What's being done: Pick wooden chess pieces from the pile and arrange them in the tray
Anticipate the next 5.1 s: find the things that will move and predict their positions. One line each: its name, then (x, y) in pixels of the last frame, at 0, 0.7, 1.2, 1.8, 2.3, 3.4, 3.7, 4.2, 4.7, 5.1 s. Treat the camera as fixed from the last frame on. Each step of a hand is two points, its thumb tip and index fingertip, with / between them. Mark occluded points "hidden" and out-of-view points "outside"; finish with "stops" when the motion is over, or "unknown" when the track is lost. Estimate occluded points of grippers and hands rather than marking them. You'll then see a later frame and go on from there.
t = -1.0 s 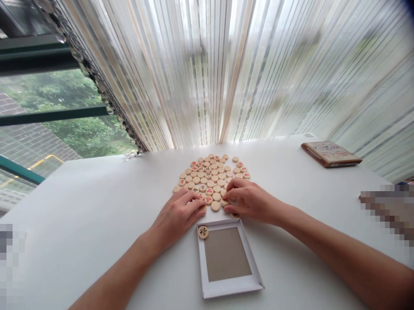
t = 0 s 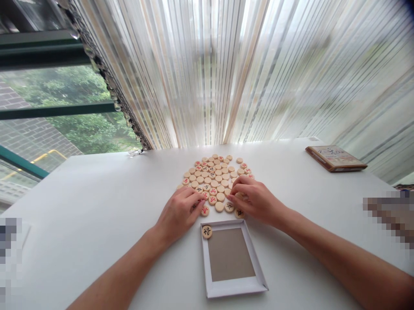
wooden chess piece with red character: (219, 207) (219, 207) (219, 203) (219, 197) (222, 212) stops
left hand: (203, 201)/(206, 203) (204, 198)/(206, 202) (220, 210)/(221, 208) (219, 192)/(220, 196) (219, 190)/(221, 193) (219, 185)/(218, 191) (216, 183)/(217, 188) (212, 183)/(215, 187) (209, 182)/(213, 185) (208, 184)/(217, 185)
right hand: (229, 195)/(232, 199) (229, 191)/(233, 199) (234, 186)/(239, 195) (237, 199)/(240, 202) (237, 192)/(239, 198) (237, 182)/(240, 190) (244, 191)/(250, 193) (247, 181)/(255, 192) (260, 201)/(258, 201) (264, 211)/(261, 216)

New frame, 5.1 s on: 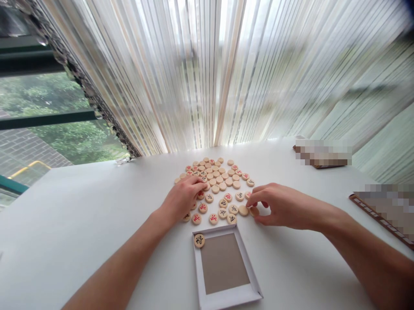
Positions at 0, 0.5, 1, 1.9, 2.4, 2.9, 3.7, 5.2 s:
left hand: (200, 189)/(209, 190) (200, 187)/(202, 190) (195, 178)/(199, 179) (172, 199)/(168, 197) (174, 189)/(173, 195) (185, 196)/(186, 198) (184, 188)/(186, 192) (195, 195)/(197, 192)
right hand: (257, 214)/(254, 219) (248, 193)/(249, 198) (237, 183)/(239, 189) (231, 177)/(232, 181) (223, 183)/(218, 184) (225, 176)/(220, 177) (222, 182)/(214, 184) (218, 195)/(217, 194)

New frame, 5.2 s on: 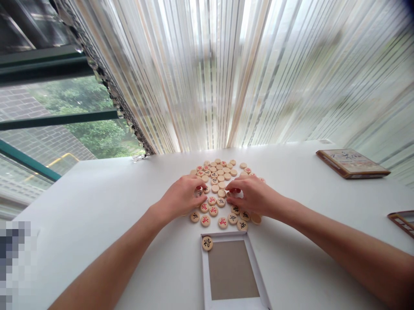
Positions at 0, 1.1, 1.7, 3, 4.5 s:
left hand: (205, 196)/(207, 193) (197, 175)/(197, 182) (191, 171)/(190, 169) (207, 160)/(209, 159) (209, 165)/(213, 164)
right hand: (228, 198)/(228, 197) (225, 196)/(222, 196) (235, 162)/(233, 162) (242, 162)/(240, 159) (236, 172)/(234, 172)

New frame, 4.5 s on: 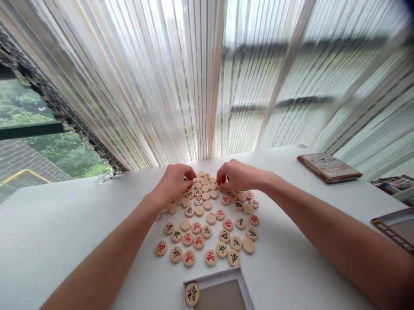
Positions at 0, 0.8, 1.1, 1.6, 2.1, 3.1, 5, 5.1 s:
left hand: (192, 182)/(197, 180) (190, 176)/(197, 173) (199, 178)/(202, 179) (201, 178)/(205, 177) (201, 178)/(205, 177) (199, 186)/(201, 183) (202, 176)/(211, 173) unknown
right hand: (222, 188)/(220, 188) (223, 189)/(220, 187) (224, 186)/(220, 187) (222, 181)/(221, 182) (217, 182)/(212, 185) (217, 187)/(222, 192) (215, 182)/(215, 185) (215, 183)/(214, 187)

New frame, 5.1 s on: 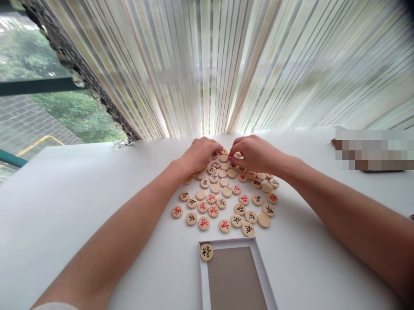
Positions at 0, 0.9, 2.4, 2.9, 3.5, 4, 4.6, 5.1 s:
wooden chess piece with red 帅: hidden (250, 136) (266, 175) (274, 175) (226, 249) (231, 254) (232, 262) (233, 260)
right hand: (231, 157)/(229, 160) (240, 135)/(237, 141) (263, 176)/(262, 179) (271, 181)/(265, 183) (224, 277)/(225, 251) (226, 277)/(226, 258) (232, 277)/(228, 267) (235, 273)/(227, 249)

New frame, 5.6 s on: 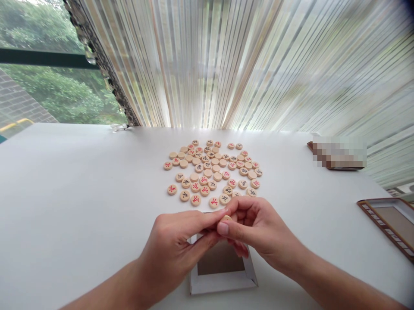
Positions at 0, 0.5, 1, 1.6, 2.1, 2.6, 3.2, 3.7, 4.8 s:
left hand: (221, 232)/(242, 212) (222, 229)/(232, 208) (220, 235)/(242, 216) (224, 237)/(243, 216) (220, 231)/(235, 212) (219, 228)/(223, 206) (221, 230)/(223, 214) (220, 228)/(223, 217) (225, 239)/(236, 229)
right hand: (215, 238)/(226, 228) (221, 230)/(223, 226) (217, 242)/(230, 231) (221, 239)/(228, 236) (227, 226)/(222, 229) (225, 229)/(224, 213) (226, 231)/(220, 213) (222, 233)/(221, 230) (220, 248)/(233, 241)

